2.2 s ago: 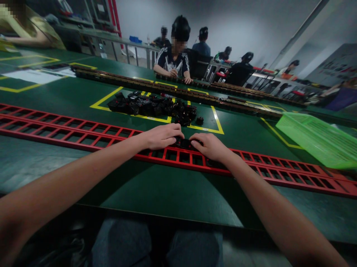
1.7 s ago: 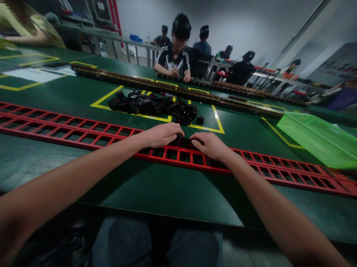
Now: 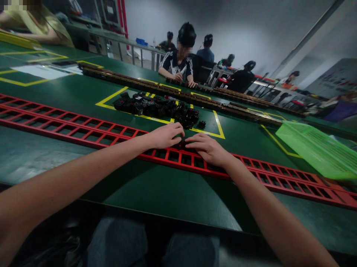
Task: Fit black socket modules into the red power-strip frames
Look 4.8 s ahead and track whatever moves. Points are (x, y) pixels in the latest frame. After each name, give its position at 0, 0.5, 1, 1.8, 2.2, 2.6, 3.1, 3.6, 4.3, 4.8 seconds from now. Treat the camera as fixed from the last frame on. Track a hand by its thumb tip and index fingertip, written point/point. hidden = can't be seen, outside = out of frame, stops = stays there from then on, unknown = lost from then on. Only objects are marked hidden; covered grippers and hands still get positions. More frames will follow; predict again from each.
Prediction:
black socket module: hidden hidden (178, 128) (189, 131) (199, 141) (224, 140) (237, 158) (235, 157) hidden hidden
left hand: (181, 138)/(183, 138) (180, 132)/(182, 128) (174, 130)/(179, 125) (180, 130)/(183, 129) (187, 144)/(185, 143) (186, 146)/(189, 142) stops
right hand: (197, 148)/(184, 148) (198, 149)/(182, 149) (196, 150)/(182, 149) (195, 142)/(188, 132) (194, 146)/(191, 142) (220, 138)/(215, 137) (230, 150)/(225, 152) (227, 152)/(226, 154) (206, 132)/(206, 138) (206, 128)/(208, 135)

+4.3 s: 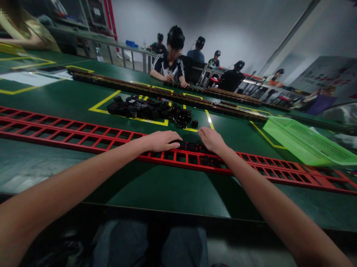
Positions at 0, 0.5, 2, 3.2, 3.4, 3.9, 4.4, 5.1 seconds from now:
black socket module: hidden hidden (209, 128) (231, 152) (230, 151) (226, 152) hidden hidden
black socket module: hidden hidden hidden hidden hidden hidden (182, 110) (162, 120)
right hand: (198, 131)/(199, 136) (198, 127)/(200, 133) (210, 132)/(213, 128) (230, 157)/(225, 150) (228, 155)/(224, 149) (225, 153)/(220, 147) (180, 115)/(179, 107) (157, 123)/(157, 122)

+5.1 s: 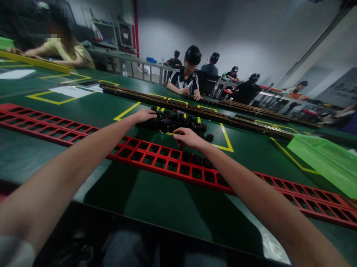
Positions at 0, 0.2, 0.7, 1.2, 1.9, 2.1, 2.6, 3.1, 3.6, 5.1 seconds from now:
black socket module: (178, 133) (191, 134) (208, 150) (206, 154) (202, 155) (203, 154) (206, 149) (203, 153) (201, 156) (203, 160)
black socket module: hidden hidden (179, 134) (187, 153) (187, 152) (188, 151) (189, 151) (189, 152) (188, 155) (189, 156)
right hand: (174, 137)/(174, 135) (183, 133)/(184, 136) (202, 151)/(202, 145) (200, 156)/(199, 148) (201, 161)/(198, 150) (201, 160)/(196, 151) (205, 155)/(202, 147) (202, 159)/(200, 149) (200, 162)/(197, 151) (199, 162)/(197, 151)

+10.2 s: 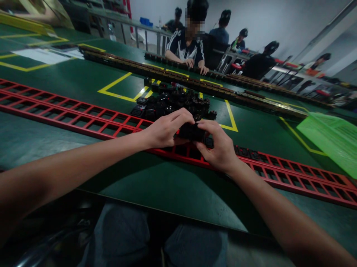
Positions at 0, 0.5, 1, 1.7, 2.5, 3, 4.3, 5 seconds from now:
black socket module: (202, 134) (202, 133) (204, 130) (203, 135) (207, 129) (206, 131) (204, 132) (203, 135)
left hand: (189, 138)/(194, 126) (189, 137)/(194, 125) (193, 139)/(195, 121) (193, 140)/(195, 120) (191, 145)/(196, 128) (189, 142)/(195, 132) (190, 148)/(194, 132) (191, 147)/(190, 130)
right hand: (198, 141)/(196, 126) (200, 141)/(200, 128) (202, 141)/(200, 138) (198, 141)/(199, 128) (209, 126)/(211, 125) (203, 132)/(209, 128) (202, 137)/(204, 130) (201, 141)/(200, 128)

